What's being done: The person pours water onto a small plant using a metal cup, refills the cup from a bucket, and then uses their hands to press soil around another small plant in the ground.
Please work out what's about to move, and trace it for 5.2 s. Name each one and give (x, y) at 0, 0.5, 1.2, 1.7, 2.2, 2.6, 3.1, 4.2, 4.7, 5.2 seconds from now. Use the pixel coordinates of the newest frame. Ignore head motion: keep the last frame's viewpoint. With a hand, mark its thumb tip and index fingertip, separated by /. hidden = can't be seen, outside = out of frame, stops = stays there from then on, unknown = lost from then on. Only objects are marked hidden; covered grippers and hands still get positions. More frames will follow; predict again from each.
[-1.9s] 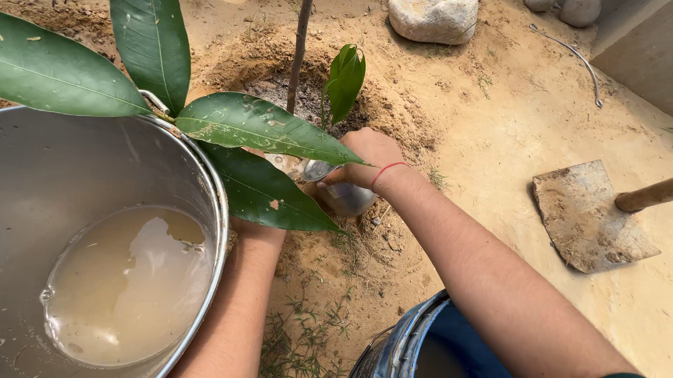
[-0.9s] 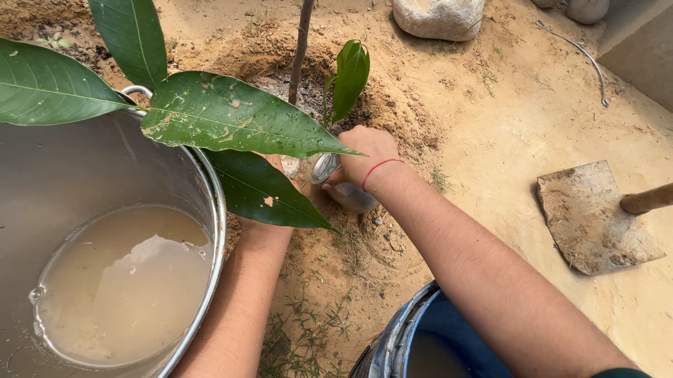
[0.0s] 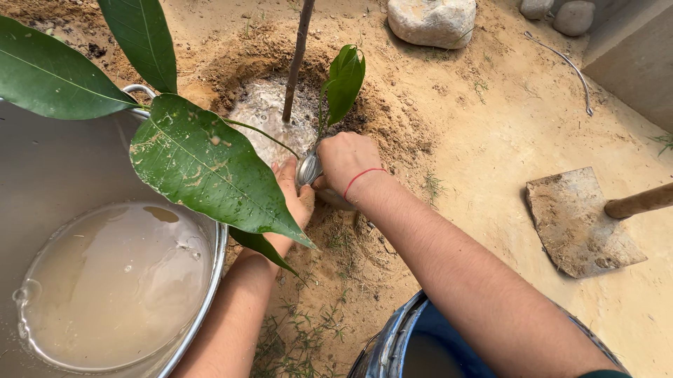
small steel cup: (332, 180) (336, 171) (348, 157) (349, 145) (350, 132) (343, 137) (335, 161) (40, 105) (8, 257) (113, 269)
left hand: (306, 189)/(290, 158) (307, 192)/(297, 166) (308, 194)/(302, 168) (316, 192)/(312, 164) (318, 194)/(312, 171) (321, 192)/(315, 167) (316, 190)/(302, 150) (37, 287)/outside outside (69, 303)/(65, 256)
right hand: (320, 187)/(337, 167) (322, 186)/(330, 166) (320, 161)/(320, 158) (316, 160)/(317, 152) (315, 156)/(318, 147) (314, 158)/(315, 149) (322, 181)/(342, 168) (83, 206)/(153, 157) outside/(13, 244) (58, 297)/(90, 257)

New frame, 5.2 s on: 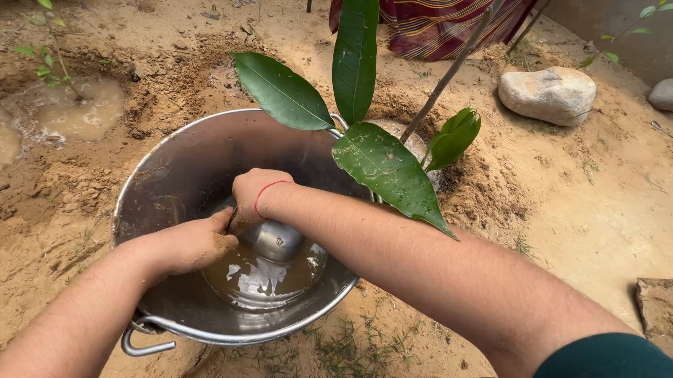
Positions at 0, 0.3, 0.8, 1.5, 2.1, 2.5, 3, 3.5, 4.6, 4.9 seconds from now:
small steel cup: (268, 231) (279, 235) (277, 239) (280, 237) (275, 223) (276, 217) (271, 211) (266, 208) (261, 197) (258, 195)
left hand: (242, 244)/(238, 211) (249, 244)/(252, 234) (253, 240)/(259, 227) (258, 237)/(255, 225) (271, 223)/(229, 194) (258, 225)/(228, 191) (251, 222)/(225, 190) (244, 215)/(221, 178) (214, 187)/(228, 166) (221, 186)/(225, 163)
right hand: (237, 238)/(255, 216) (248, 244)/(273, 222) (258, 236)/(275, 226) (264, 226)/(268, 220) (257, 239)/(290, 209) (259, 229)/(290, 204) (259, 222)/(282, 199) (253, 220)/(282, 197) (255, 211)/(298, 193) (253, 208)/(295, 189)

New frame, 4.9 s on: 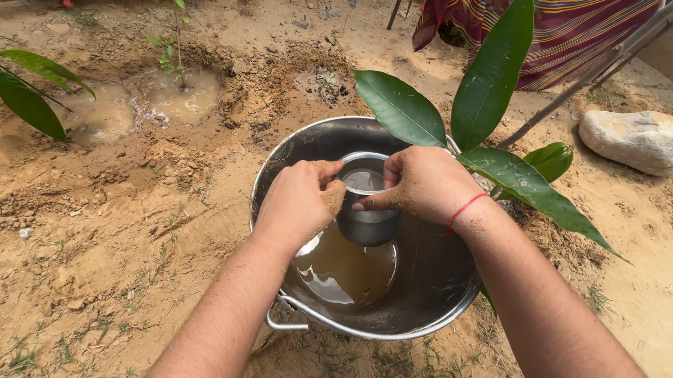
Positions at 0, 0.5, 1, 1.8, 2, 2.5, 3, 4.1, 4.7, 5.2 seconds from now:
small steel cup: (366, 200) (374, 192) (393, 189) (456, 141) (527, 169) (670, 238) (614, 263) (551, 273) (544, 289) (541, 297)
left hand: (336, 185)/(338, 163) (342, 185)/(343, 160) (365, 215)/(360, 152) (459, 216)/(405, 83) (505, 265)/(490, 98) (634, 324)/(654, 183) (579, 309)/(601, 225) (547, 302)/(545, 250) (537, 296)/(547, 245) (539, 301)/(539, 255)
right hand: (361, 212)/(403, 201) (366, 204)/(415, 194) (378, 201)/(429, 192) (443, 175)/(510, 163) (514, 194)/(581, 180) (652, 263)/outside (599, 276)/(645, 288) (551, 279)/(575, 285) (543, 273)/(573, 291) (544, 276)/(562, 296)

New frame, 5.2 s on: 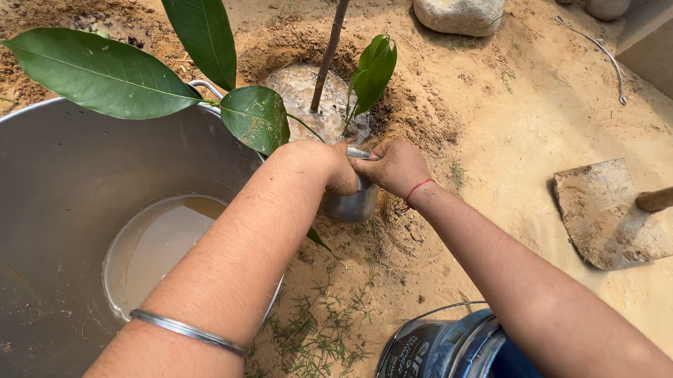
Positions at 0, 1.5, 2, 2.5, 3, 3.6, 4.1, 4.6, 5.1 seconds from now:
small steel cup: (352, 185) (371, 172) (380, 160) (381, 155) (386, 140) (394, 140) (393, 138) (394, 139) (397, 134)
left hand: (340, 190)/(341, 149) (336, 205)/(334, 188) (326, 193)/(337, 161) (394, 174)/(378, 173) (344, 142)/(359, 161) (405, 147)/(399, 151) (401, 143)/(404, 154) (373, 169)/(408, 157) (394, 140)/(404, 153)
right hand: (350, 165)/(373, 175) (353, 171)/(393, 166) (366, 174)/(389, 157) (386, 150)/(382, 144) (371, 162)/(394, 150) (400, 143)/(398, 144) (398, 139)/(395, 135) (396, 143)/(393, 140) (393, 141)/(389, 134)

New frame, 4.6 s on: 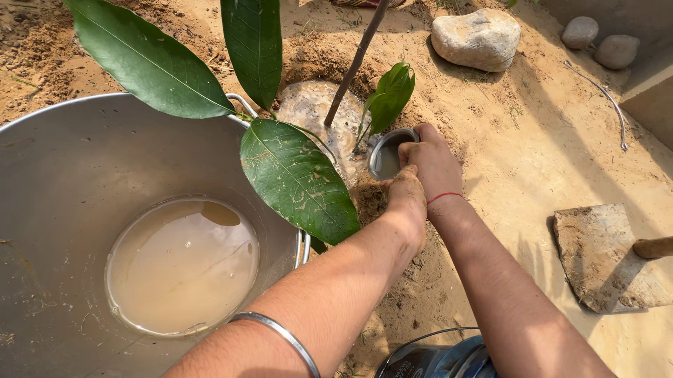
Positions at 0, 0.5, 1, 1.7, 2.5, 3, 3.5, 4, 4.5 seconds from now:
small steel cup: (403, 162) (406, 157) (407, 155) (402, 148) (402, 143) (404, 143) (404, 141) (410, 140) (413, 138)
left hand: (379, 190)/(413, 180) (403, 163)/(411, 176) (398, 162)/(412, 171) (388, 157)/(399, 174) (388, 151)/(403, 167) stops
right hand: (405, 166)/(402, 163) (402, 163)/(398, 157) (401, 150)/(408, 126) (392, 143)/(401, 117) (391, 148)/(384, 148) (393, 155)/(387, 151) (391, 157)/(385, 146) (390, 148)/(390, 136) (392, 148)/(385, 143)

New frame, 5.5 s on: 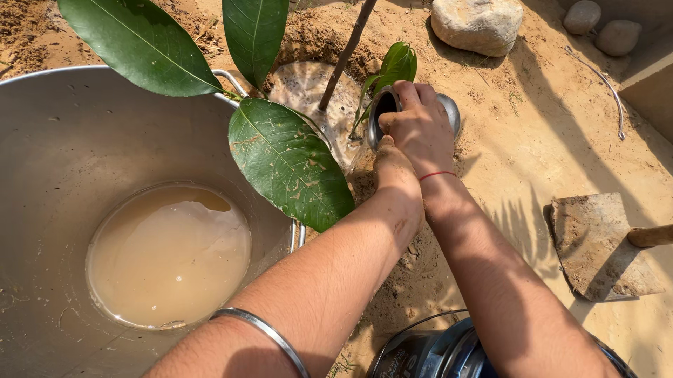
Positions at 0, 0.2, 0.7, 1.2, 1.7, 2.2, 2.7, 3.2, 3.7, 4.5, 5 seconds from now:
small steel cup: (413, 118) (415, 117) (413, 112) (417, 115) (413, 113) (413, 119) (418, 118) (387, 113) (373, 109) (382, 70) (191, 159)
right hand: (385, 129)/(388, 97) (386, 133)/(386, 99) (389, 133)/(380, 123) (387, 120)/(393, 87) (383, 127)/(378, 109) (382, 134)/(380, 126) (385, 136)/(380, 119) (369, 123)/(378, 92) (367, 127)/(374, 119) (355, 128)/(397, 131) (212, 238)/(244, 214)

